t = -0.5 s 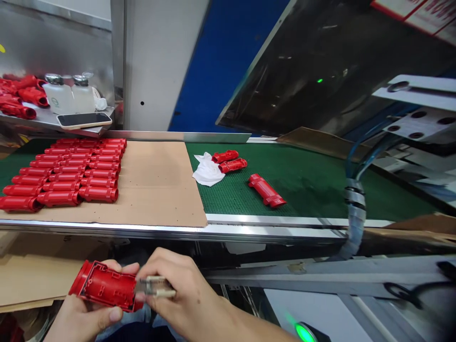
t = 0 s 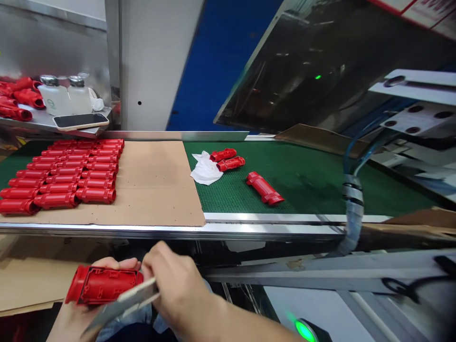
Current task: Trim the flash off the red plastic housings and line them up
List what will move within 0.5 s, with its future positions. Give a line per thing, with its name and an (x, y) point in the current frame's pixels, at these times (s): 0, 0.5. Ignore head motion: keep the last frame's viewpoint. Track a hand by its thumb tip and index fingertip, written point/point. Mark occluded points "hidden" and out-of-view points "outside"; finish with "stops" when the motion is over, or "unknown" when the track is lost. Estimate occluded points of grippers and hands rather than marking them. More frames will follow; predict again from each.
silver utility knife: (123, 306) (212, 232)
right hand: (151, 267)/(145, 276) (183, 238)/(182, 240)

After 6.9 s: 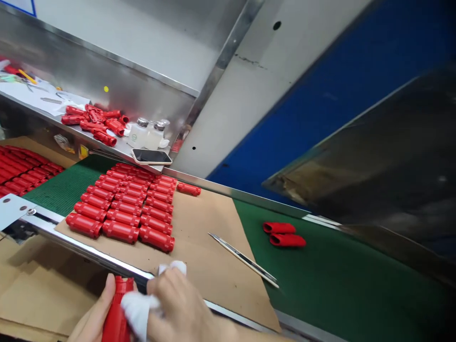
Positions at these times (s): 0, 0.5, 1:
white cloth: (146, 302) (186, 328) (268, 220)
right hand: (141, 308)/(142, 314) (182, 340)/(176, 341) (271, 228)/(265, 220)

